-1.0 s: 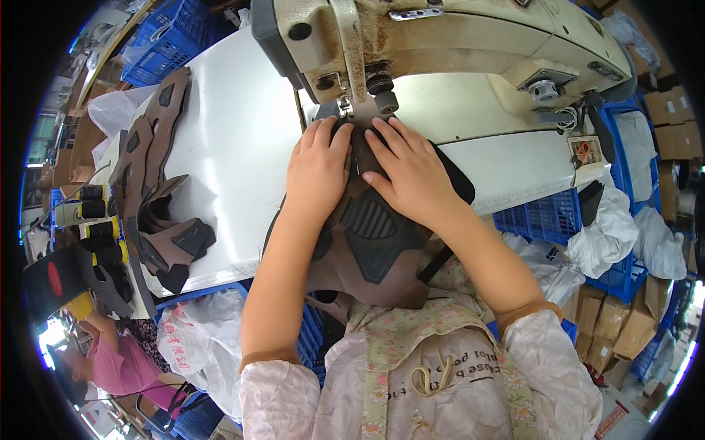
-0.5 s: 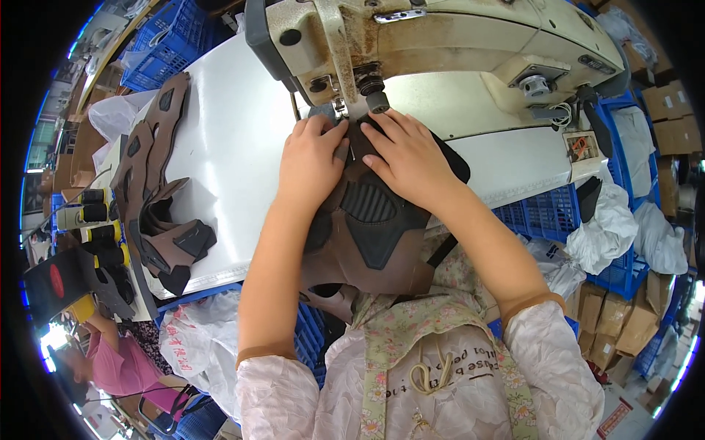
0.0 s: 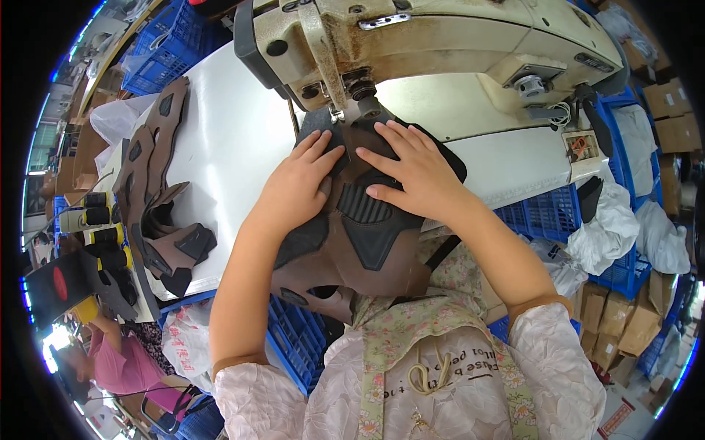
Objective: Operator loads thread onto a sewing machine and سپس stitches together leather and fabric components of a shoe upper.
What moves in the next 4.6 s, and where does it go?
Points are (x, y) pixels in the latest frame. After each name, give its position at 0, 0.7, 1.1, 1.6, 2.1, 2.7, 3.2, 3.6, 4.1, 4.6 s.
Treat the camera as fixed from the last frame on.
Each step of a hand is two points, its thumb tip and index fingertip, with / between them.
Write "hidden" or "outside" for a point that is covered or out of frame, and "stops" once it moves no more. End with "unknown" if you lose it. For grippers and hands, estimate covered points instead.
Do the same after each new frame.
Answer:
brown and black leather shoe upper: (355, 214) (350, 200) (347, 201) (348, 201) (346, 193) (343, 183) (339, 175) (340, 173) (346, 177) (383, 172)
left hand: (316, 182)/(339, 147) (315, 162)/(332, 137) (306, 162)/(336, 139) (308, 162)/(338, 141) (308, 154)/(332, 134) (305, 149)/(326, 128) (308, 138)/(324, 119) (308, 138)/(324, 119) (313, 151)/(304, 132) (362, 167)/(329, 146)
right hand: (371, 190)/(363, 152) (362, 170)/(351, 141) (365, 171)/(350, 151) (364, 169)/(351, 149) (358, 159)/(347, 139) (353, 150)/(360, 120) (352, 140)/(359, 110) (350, 140)/(359, 112) (355, 137)/(359, 113) (367, 116)/(352, 93)

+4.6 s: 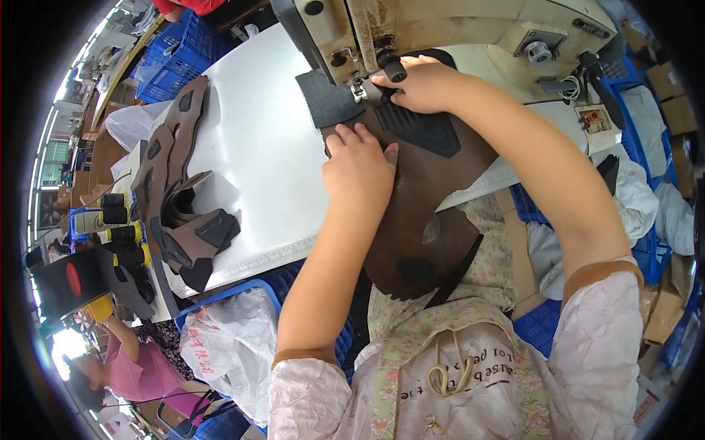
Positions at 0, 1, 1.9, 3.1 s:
brown and black leather shoe upper: (410, 152) (414, 140) (427, 136) (427, 132)
left hand: (390, 146)/(355, 128) (324, 129)/(345, 107) stops
right hand: (390, 99)/(375, 79) (343, 170)/(345, 144) (373, 175)/(365, 157) (376, 179)/(370, 161)

